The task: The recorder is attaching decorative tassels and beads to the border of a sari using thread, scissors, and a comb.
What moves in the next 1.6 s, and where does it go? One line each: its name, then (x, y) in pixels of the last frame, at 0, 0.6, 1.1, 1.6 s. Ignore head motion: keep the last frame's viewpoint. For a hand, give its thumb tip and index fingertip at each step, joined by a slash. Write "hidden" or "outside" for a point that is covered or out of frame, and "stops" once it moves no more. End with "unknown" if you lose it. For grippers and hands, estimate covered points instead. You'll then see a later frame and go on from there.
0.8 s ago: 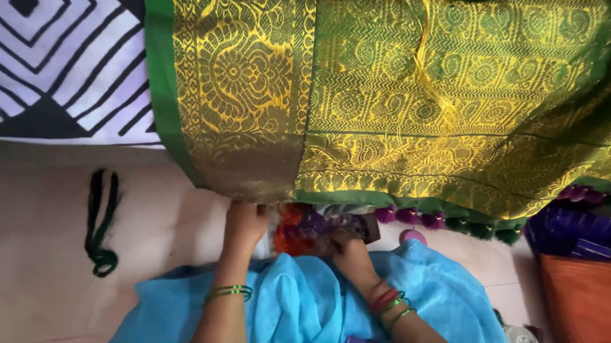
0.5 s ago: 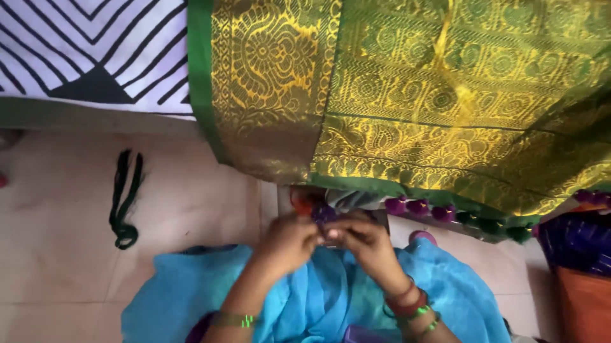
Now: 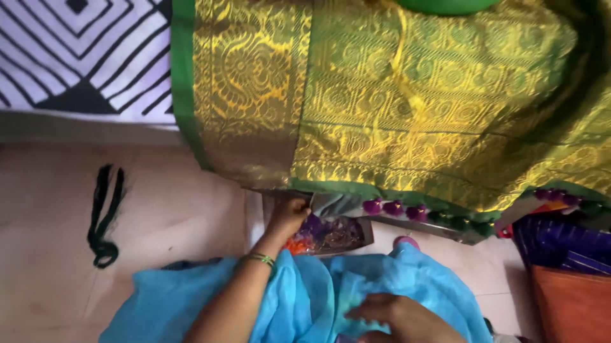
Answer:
small clear plastic bag of beads: (313, 227) (333, 225) (329, 223) (327, 225)
left hand: (311, 210)/(310, 209) (324, 226)/(319, 221) (315, 227)/(317, 229) (308, 218)/(309, 211)
right hand: (361, 337)/(354, 321) (346, 230)/(345, 227) (342, 225)/(340, 227) (345, 231)/(337, 235)

